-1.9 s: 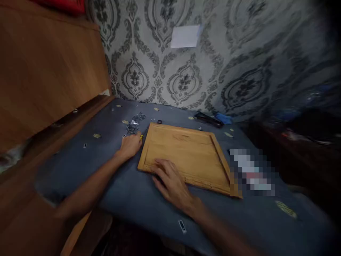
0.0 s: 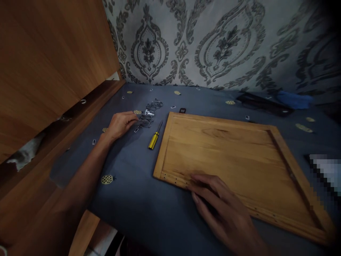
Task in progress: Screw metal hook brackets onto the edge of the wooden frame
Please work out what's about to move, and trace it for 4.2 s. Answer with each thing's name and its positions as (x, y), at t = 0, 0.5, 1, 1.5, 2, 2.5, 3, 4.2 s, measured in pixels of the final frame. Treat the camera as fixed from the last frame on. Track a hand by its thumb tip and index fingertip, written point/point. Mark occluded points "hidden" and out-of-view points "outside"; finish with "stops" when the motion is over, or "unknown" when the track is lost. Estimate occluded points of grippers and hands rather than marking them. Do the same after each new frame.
left hand: (137, 120)/(138, 124) (139, 129)/(134, 129) (142, 123)/(154, 120) (135, 127)/(148, 126) (140, 124)/(150, 122) (136, 120)/(139, 116) (140, 117)/(142, 117) (136, 112)/(140, 111)

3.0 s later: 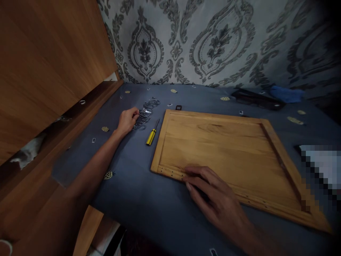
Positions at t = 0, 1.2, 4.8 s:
left hand: (137, 116)/(140, 116) (133, 110)/(137, 109) outside
right hand: (190, 182)/(182, 182) (189, 182)/(181, 184) outside

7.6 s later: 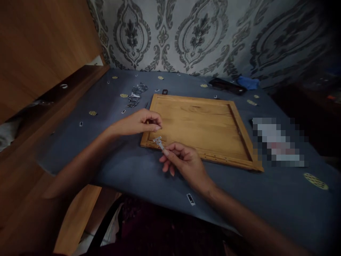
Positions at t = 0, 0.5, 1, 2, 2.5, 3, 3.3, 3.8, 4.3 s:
silver metal hook bracket: (159, 143) (155, 147) (152, 145) stops
left hand: (160, 132)/(159, 133) (154, 162)/(159, 144) (155, 160)/(154, 144) (151, 155)/(155, 143) (151, 155)/(155, 144) (152, 155)/(156, 144) (152, 154)/(157, 143) (153, 156)/(158, 141) (153, 153)/(154, 143)
right hand: (161, 148)/(162, 154) (152, 147)/(156, 156) (146, 146)/(153, 155) (165, 149)/(163, 145) unknown

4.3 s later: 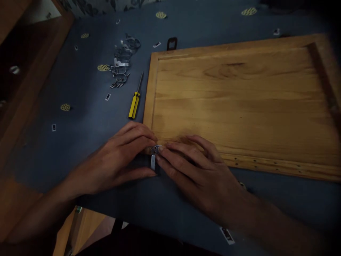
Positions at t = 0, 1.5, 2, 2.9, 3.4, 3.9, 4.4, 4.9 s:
left hand: (159, 172)/(158, 152) (161, 174)/(159, 154) (161, 174)/(160, 156) (146, 142)/(149, 140) (158, 172)/(159, 149) (158, 172)/(158, 151) stops

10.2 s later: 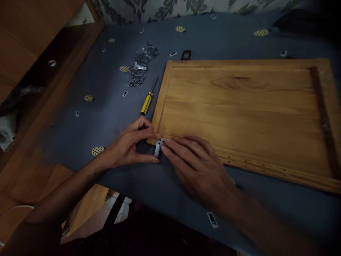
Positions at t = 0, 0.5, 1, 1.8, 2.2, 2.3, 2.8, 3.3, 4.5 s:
left hand: (161, 162)/(163, 140) (161, 162)/(164, 141) (142, 128)/(141, 123) (162, 161)/(163, 139) (162, 161)/(163, 139) (162, 160)/(163, 138) (162, 161)/(164, 138) (162, 162)/(164, 139) (160, 162)/(164, 137)

